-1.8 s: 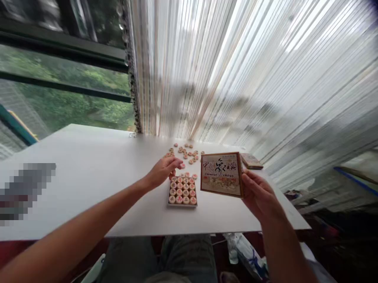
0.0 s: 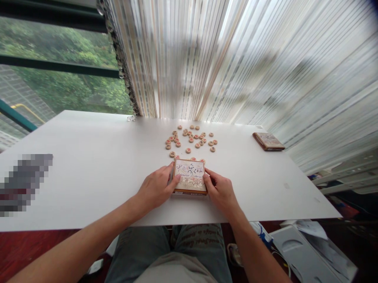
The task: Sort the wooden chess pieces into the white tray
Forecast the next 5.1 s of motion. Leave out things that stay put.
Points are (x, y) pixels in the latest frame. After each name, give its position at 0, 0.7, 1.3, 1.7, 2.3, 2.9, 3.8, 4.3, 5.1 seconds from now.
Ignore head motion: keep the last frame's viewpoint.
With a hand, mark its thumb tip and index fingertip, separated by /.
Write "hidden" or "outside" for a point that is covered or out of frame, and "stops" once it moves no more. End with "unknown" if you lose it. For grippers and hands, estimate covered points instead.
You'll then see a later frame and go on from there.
printed Chinese chess box lid: (190, 175) (189, 178) (190, 184) (191, 186) (185, 178) (187, 172) (188, 172) (185, 168) (188, 160)
left hand: (178, 175)/(177, 164) (181, 177)/(180, 159) (188, 197)/(184, 169) (188, 208)/(188, 169) (185, 160)/(183, 161) (184, 150)/(181, 158) (180, 147)/(182, 157) (186, 151)/(183, 153) (188, 151)/(181, 144)
right hand: (205, 174)/(201, 167) (200, 176)/(200, 164) (195, 211)/(191, 166) (192, 207)/(187, 169) (190, 193)/(188, 158) (183, 153)/(184, 158) (192, 148)/(191, 158) (186, 152)/(192, 153) (190, 149)/(195, 145)

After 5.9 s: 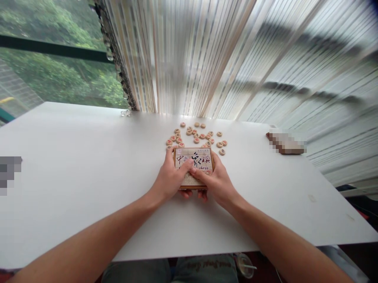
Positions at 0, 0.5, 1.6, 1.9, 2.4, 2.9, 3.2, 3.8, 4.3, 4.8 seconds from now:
printed Chinese chess box lid: (193, 167) (195, 167) (238, 173) (263, 179) (303, 180) (313, 176) (313, 175) (312, 174) (310, 172) (309, 173)
left hand: (195, 158)/(182, 148) (192, 157)/(186, 151) (228, 165)/(213, 156) (257, 176)/(242, 167) (305, 189)/(296, 184) (268, 187)/(261, 182) (268, 204)/(267, 199) (266, 209)/(268, 204) (264, 209)/(267, 207) (263, 210)/(265, 213)
right hand: (190, 166)/(200, 149) (195, 161)/(200, 153) (228, 186)/(241, 150) (248, 190)/(263, 157) (290, 193)/(309, 170) (301, 184)/(317, 167) (301, 183)/(317, 166) (300, 176)/(308, 163) stops

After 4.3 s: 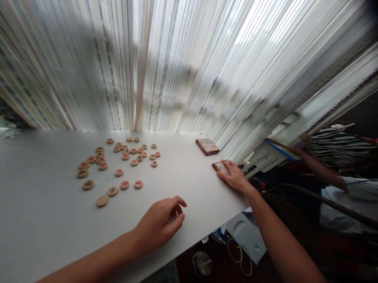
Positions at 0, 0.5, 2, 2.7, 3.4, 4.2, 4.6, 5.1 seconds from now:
printed Chinese chess box lid: (207, 146) (207, 146) (205, 147) (177, 194) (196, 163) (205, 147) (208, 150) (202, 151)
empty white tray with brown bottom: hidden hidden hidden hidden (134, 231) (144, 213) (145, 212) (143, 227)
left hand: (182, 216)/(186, 212) (181, 217)/(185, 219) (161, 223)/(164, 228) (155, 238)/(158, 242) outside/(140, 258) (148, 242)/(157, 236) (152, 239)/(163, 232) (141, 225)/(147, 211)
right hand: (219, 171)/(222, 161) (218, 172)/(222, 160) (199, 149)/(209, 141) (176, 203)/(182, 174) unknown

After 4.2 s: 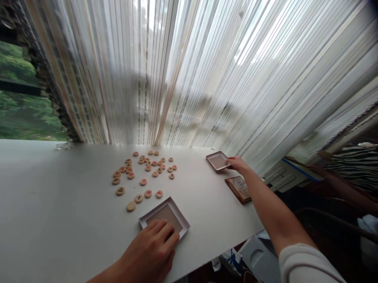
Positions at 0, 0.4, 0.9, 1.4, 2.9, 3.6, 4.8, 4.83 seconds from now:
empty white tray with brown bottom: (165, 221) (166, 220) (172, 229) (147, 237) (129, 252) stops
round wooden chess piece with red character: (131, 207) (131, 207) (131, 207) (131, 207) hidden (133, 195) stops
left hand: (169, 250)/(178, 244) (174, 246)/(183, 241) (170, 228)/(174, 216) (120, 126)/(129, 128) (134, 198)/(133, 200) (131, 190)/(134, 191) (152, 156)/(153, 155) (152, 156)/(153, 155)
right hand: (223, 158)/(224, 158) (228, 160)/(231, 158) (213, 166)/(215, 164) (163, 233)/(160, 213) (146, 198)/(142, 194) (159, 159)/(158, 153) (161, 154)/(159, 155) (161, 154)/(159, 155)

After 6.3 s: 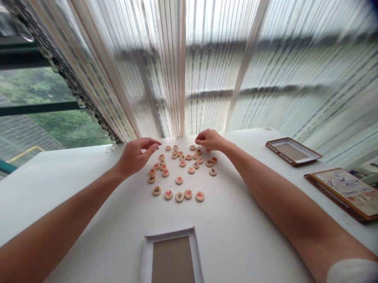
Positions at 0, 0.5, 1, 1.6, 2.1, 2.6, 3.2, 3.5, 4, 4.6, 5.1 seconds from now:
round wooden chess piece with red character: (189, 157) (189, 157) (189, 151) (180, 154) (154, 198) (156, 212) (158, 207) (159, 208) (158, 213) (156, 214) (159, 209)
left hand: (159, 145)/(161, 145) (161, 169)/(166, 170) (159, 174)/(165, 175) (153, 180)/(159, 180) (154, 199)/(159, 194) (156, 212)/(160, 210) (159, 214)/(164, 201) (159, 218)/(164, 200) (159, 215)/(164, 208) (158, 215)/(162, 207) (158, 214)/(163, 200)
right hand: (197, 143)/(196, 144) (191, 162)/(187, 156) (188, 152)/(187, 149) (176, 156)/(183, 152) (145, 205)/(152, 193) (152, 215)/(159, 207) (153, 213)/(158, 202) (150, 221)/(159, 203) (150, 218)/(160, 211) (149, 220)/(157, 210) (149, 222)/(156, 204)

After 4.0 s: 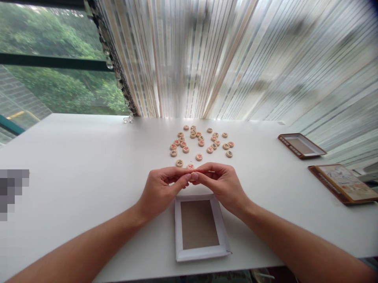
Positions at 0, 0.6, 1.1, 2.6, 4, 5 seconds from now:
right hand: (191, 177)/(193, 174) (192, 177)/(192, 173) (191, 179)/(191, 168) (191, 182)/(191, 167) (191, 181)/(195, 181) (192, 185)/(190, 175)

